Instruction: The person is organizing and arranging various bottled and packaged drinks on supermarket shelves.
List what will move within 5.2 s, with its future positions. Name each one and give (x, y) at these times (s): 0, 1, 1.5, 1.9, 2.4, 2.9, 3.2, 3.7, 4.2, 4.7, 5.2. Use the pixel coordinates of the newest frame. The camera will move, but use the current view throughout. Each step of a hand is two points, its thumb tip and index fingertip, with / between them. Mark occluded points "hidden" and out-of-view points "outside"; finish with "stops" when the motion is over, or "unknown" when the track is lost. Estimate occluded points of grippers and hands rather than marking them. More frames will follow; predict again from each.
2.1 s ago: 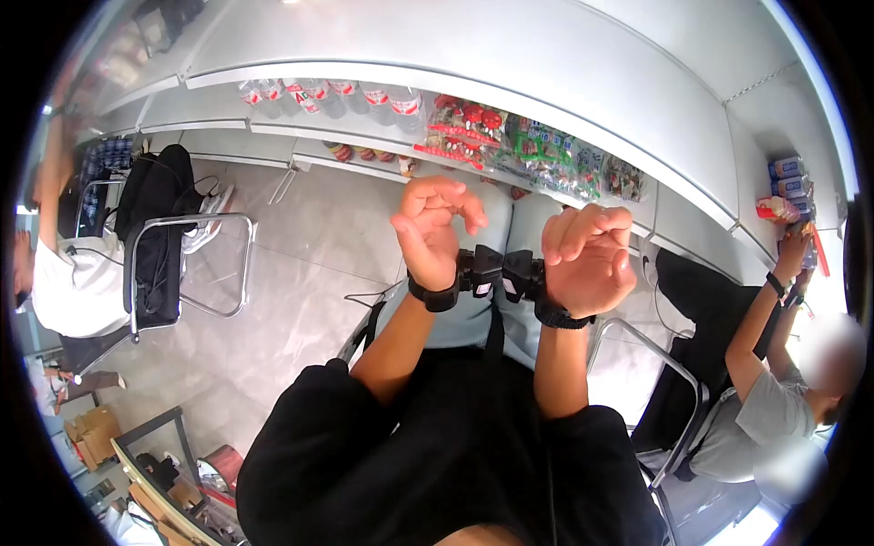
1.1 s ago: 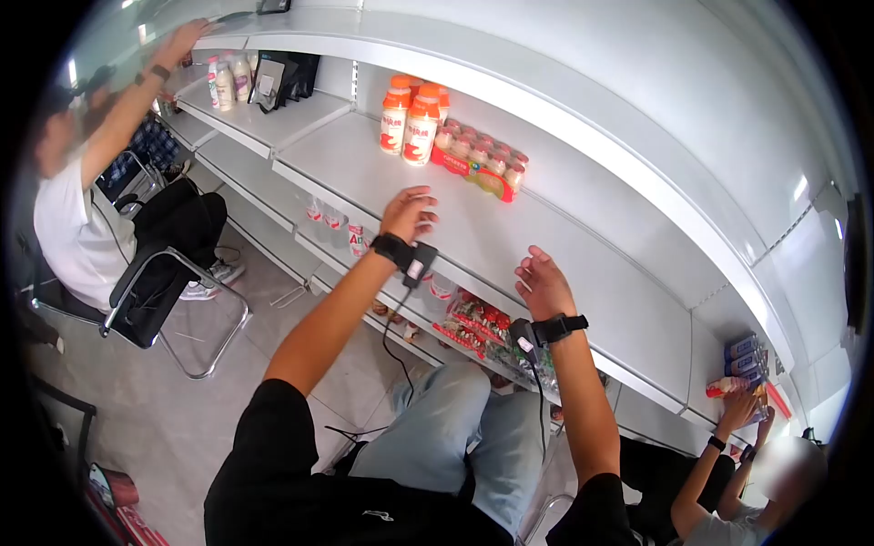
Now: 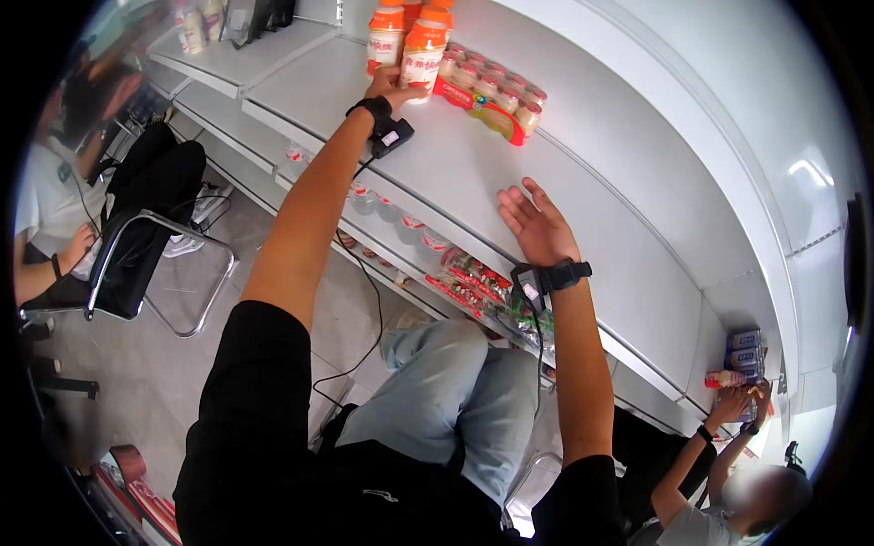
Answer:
white drink bottle with orange cap: (423, 56) (546, 192) (693, 294) (703, 305) (711, 296) (720, 287) stops
white drink bottle with orange cap: (385, 37) (385, 37) (385, 37) (385, 37) (385, 37) (385, 37) (385, 37) (385, 37) (391, 40) (393, 43) (403, 67)
left hand: (424, 90)/(405, 73) (514, 233)/(522, 192) (669, 315)/(669, 291) (697, 308)/(690, 287) (701, 300)/(690, 292) (674, 303)/(667, 296) (568, 222)/(563, 218) (378, 91)/(351, 71) (383, 72)/(364, 53) (388, 70)/(373, 51) (395, 76)/(391, 65)
right hand: (540, 194)/(524, 184) (531, 238)/(534, 216) (673, 321)/(673, 306) (699, 314)/(698, 308) (699, 310)/(698, 304) (703, 315)/(698, 309) (669, 278)/(661, 270) (436, 146)/(433, 131) (386, 96)/(408, 75) (387, 92)/(413, 64) (406, 106)/(415, 86)

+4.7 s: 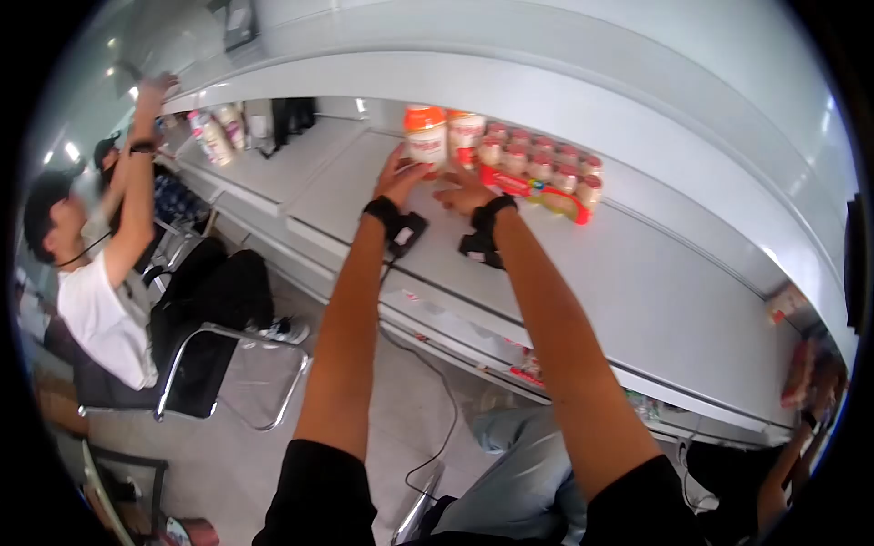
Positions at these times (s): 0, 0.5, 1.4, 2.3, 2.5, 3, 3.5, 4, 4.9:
white drink bottle with orange cap: (426, 136) (445, 163) (696, 284) (752, 312) (755, 313) (759, 316) (758, 315) (759, 317) (747, 331)
left hand: (429, 168)/(407, 146) (438, 175)/(430, 161) (675, 325)/(669, 293) (740, 325)/(735, 306) (736, 330)/(736, 307) (739, 339)/(741, 310) (739, 338)/(740, 311) (737, 330)/(736, 313) (746, 319)/(731, 317)
right hand: (435, 195)/(453, 155) (458, 207)/(461, 180) (691, 333)/(683, 307) (749, 342)/(738, 330) (751, 341)/(739, 333) (750, 341)/(739, 334) (750, 341)/(740, 334) (750, 345)/(740, 338) (749, 348)/(743, 343)

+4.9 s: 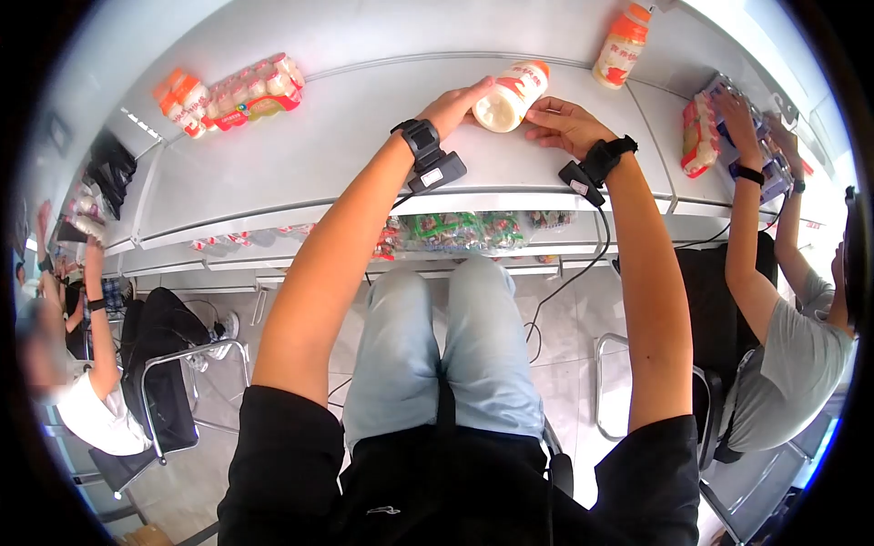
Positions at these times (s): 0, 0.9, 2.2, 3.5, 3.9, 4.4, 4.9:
white drink bottle with orange cap: (511, 96) (533, 90) (519, 81) (586, 66) (574, 45) stops
left hand: (492, 83)/(498, 95) (498, 124)/(500, 82) (502, 128)/(500, 97) (577, 82)/(553, 57) (341, 132)/(348, 122) (201, 170)/(199, 157) (207, 138)/(197, 122)
right hand: (529, 112)/(528, 112) (533, 117)/(529, 107) (539, 128)/(536, 111) (602, 88)/(596, 81) (549, 76)/(540, 77) (219, 161)/(225, 153) (198, 160)/(207, 129)

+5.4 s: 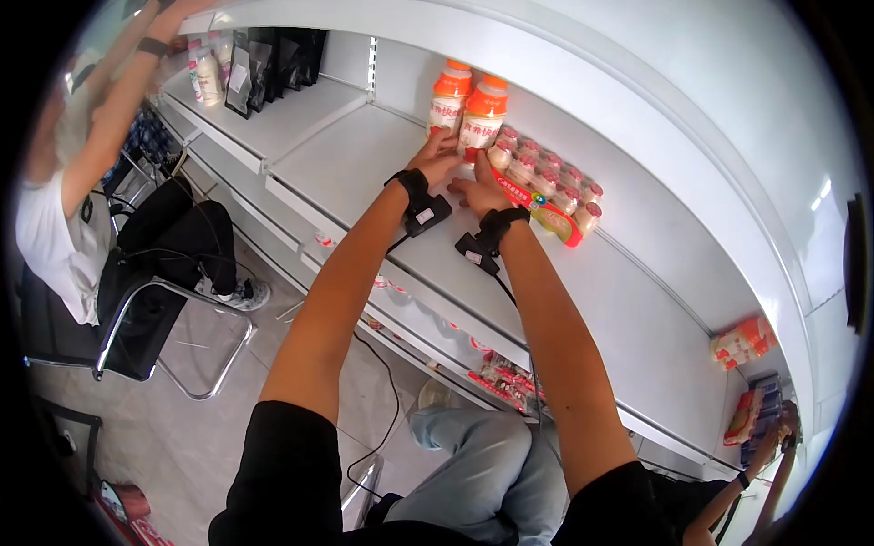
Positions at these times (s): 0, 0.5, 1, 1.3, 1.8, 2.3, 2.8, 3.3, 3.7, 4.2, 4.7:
white drink bottle with orange cap: (482, 120) (480, 118) (477, 124) (477, 129) (474, 141) (473, 136) (426, 122) (513, 238) (667, 327) (731, 377) (739, 381)
left hand: (462, 158)/(453, 130) (462, 160)/(457, 128) (454, 179)/(444, 143) (466, 166)/(453, 128) (451, 167)/(447, 144) (466, 179)/(448, 135) (445, 156)/(431, 140) (519, 280)/(515, 247) (651, 347)/(646, 316) (717, 393)/(719, 369) (726, 391)/(724, 376)
right hand: (453, 183)/(481, 153) (454, 183)/(478, 153) (448, 198)/(473, 163) (453, 194)/(476, 157) (439, 187)/(446, 155) (480, 152)/(489, 120) (438, 156)/(460, 121) (541, 276)/(554, 234) (652, 358)/(668, 325) (719, 398)/(726, 382) (729, 395)/(730, 388)

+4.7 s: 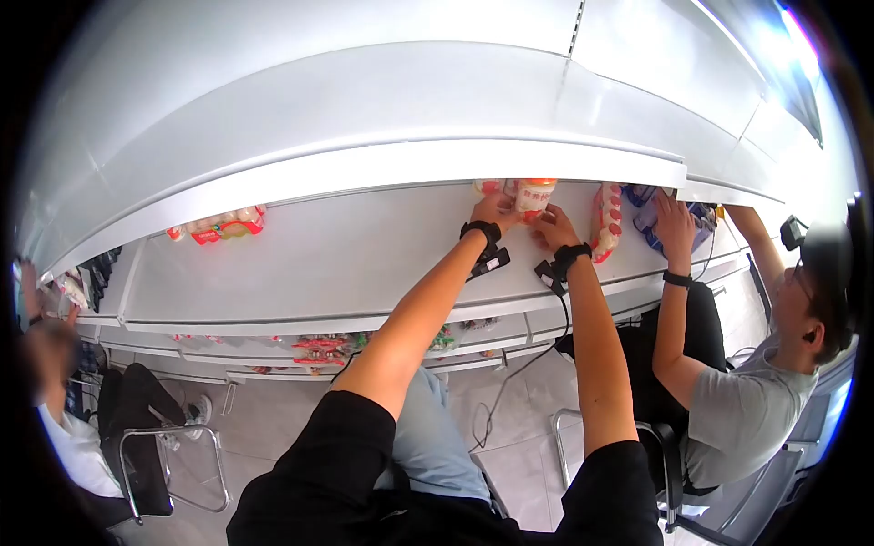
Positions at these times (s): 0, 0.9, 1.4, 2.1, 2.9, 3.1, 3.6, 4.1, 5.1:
white drink bottle with orange cap: (178, 232) (178, 232) (178, 232) (175, 239) (181, 281) (235, 272) (468, 206) (500, 192) (501, 188)
left hand: (522, 217)/(512, 205) (327, 264)/(333, 258) (181, 272)/(174, 262) (182, 224)/(164, 224) (200, 311)/(191, 279) (258, 314)/(254, 281) (457, 251)/(451, 219) (492, 217)/(478, 210) (280, 244)/(281, 236)
right hand: (530, 217)/(539, 208) (478, 238)/(479, 232) (229, 268)/(231, 266) (215, 274)/(214, 272) (222, 290)/(228, 278) (265, 300)/(267, 282) (477, 243)/(483, 228) (508, 222)/(513, 216) (442, 245)/(438, 232)

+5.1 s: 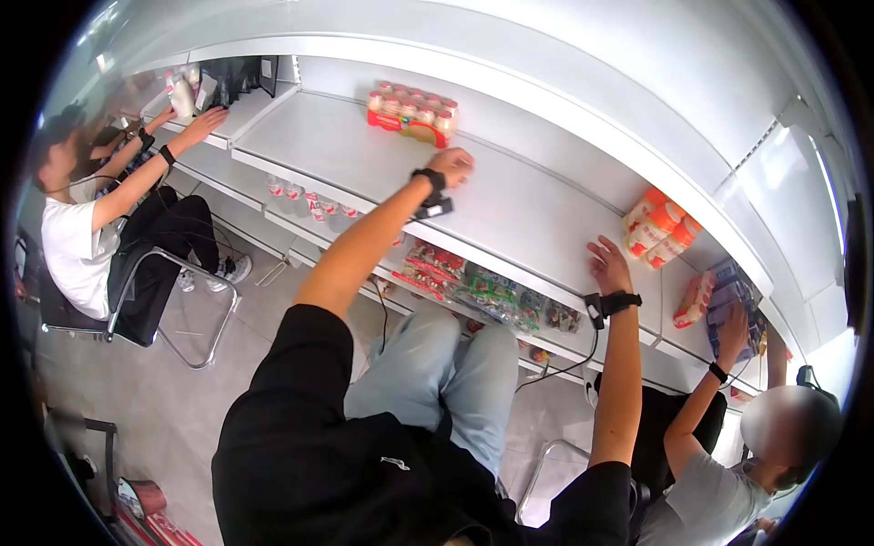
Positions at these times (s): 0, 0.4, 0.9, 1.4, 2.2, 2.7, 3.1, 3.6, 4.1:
red multipack of small yogurt drinks: (408, 120) (408, 120) (411, 122) (419, 134) (559, 189) (586, 199) (592, 194) stops
left hand: (470, 170)/(470, 164) (357, 137)/(354, 127) (376, 120)/(367, 102) (379, 136)/(381, 124) (531, 184)/(519, 168) (559, 185)/(551, 174) (562, 177)/(553, 167) (392, 118)/(382, 112) (377, 106)/(366, 97)
right hand: (601, 249)/(599, 238) (468, 187)/(470, 168) (431, 151)/(447, 127) (451, 154)/(469, 140) (592, 219)/(601, 213) (609, 222)/(612, 211) (602, 224)/(605, 210) (580, 207)/(576, 200) (440, 139)/(456, 130)

